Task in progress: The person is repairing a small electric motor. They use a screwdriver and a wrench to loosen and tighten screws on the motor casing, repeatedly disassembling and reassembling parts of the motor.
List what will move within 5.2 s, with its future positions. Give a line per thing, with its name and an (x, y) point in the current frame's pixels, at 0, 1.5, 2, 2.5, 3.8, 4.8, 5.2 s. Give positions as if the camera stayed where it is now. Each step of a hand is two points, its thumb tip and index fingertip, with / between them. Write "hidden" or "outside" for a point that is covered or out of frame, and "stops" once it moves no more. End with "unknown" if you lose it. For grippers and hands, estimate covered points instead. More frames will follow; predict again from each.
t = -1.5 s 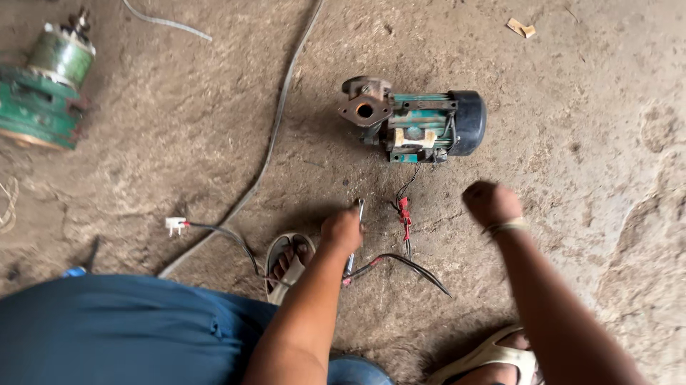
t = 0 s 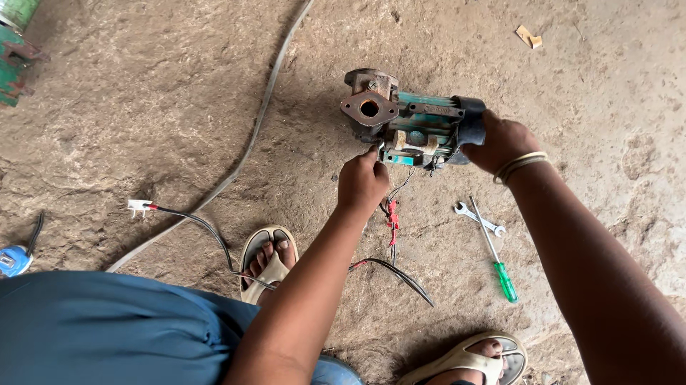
steel offset ring wrench: (376, 153) (377, 152) (370, 153) (377, 154) (369, 191) (374, 167) (373, 176)
left hand: (378, 163)/(375, 151) (376, 175)/(373, 150) (373, 160)/(368, 167) (379, 162)/(373, 164) (383, 166)/(377, 167) (380, 174)/(374, 187) (378, 188)/(374, 171)
right hand: (465, 148)/(483, 122) (455, 163)/(485, 106) (457, 157)/(487, 105) (455, 155)/(487, 101) stops

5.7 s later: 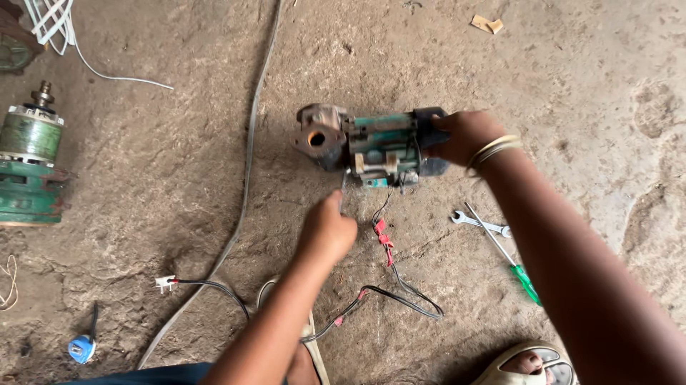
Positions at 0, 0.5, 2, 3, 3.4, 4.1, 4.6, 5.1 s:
teal electric pump motor with black end cap: (373, 142) (390, 141) (391, 144) (377, 147) (377, 146) (378, 149) (386, 140) (396, 140)
steel offset ring wrench: (343, 197) (357, 202) (343, 304) (348, 191) (346, 191) (351, 189) (355, 201) hidden
left hand: (342, 216)/(335, 185) (361, 222)/(355, 197) (329, 304)/(324, 300) (349, 194)/(345, 189) (349, 195)/(350, 190) (357, 193)/(348, 184) (362, 222)/(355, 212) (373, 153)/(364, 151)
right hand: (422, 155)/(430, 132) (367, 127)/(389, 140) (367, 128)/(390, 140) (359, 127)/(380, 137) (361, 127)/(381, 139) (363, 129)/(386, 140) (364, 126)/(387, 140) (379, 125)/(392, 131)

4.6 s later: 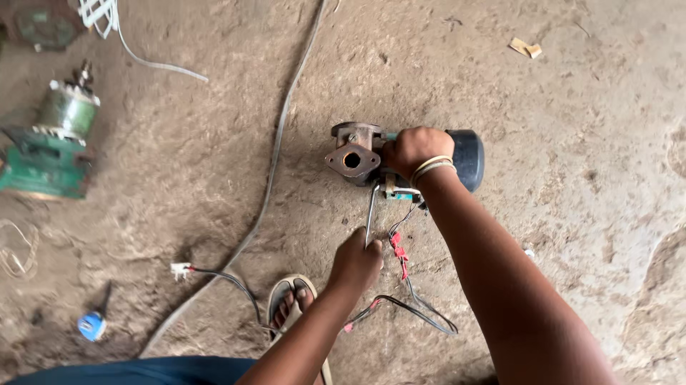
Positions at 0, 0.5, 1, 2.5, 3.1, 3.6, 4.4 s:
steel offset ring wrench: (370, 219) hidden hidden (374, 218) (379, 218) (380, 217) (384, 198)
left hand: (375, 241)/(368, 230) (391, 176)/(382, 173) (384, 182)/(372, 178) (374, 232)/(369, 222) (379, 239)/(370, 214) (379, 238)/(372, 214) (386, 200)/(393, 209)
right hand: (385, 147)/(407, 162) (400, 147)/(412, 153) (394, 144)/(411, 154) (391, 144)/(410, 156) (393, 144)/(416, 161) (394, 145)/(417, 161) (394, 150)/(417, 164)

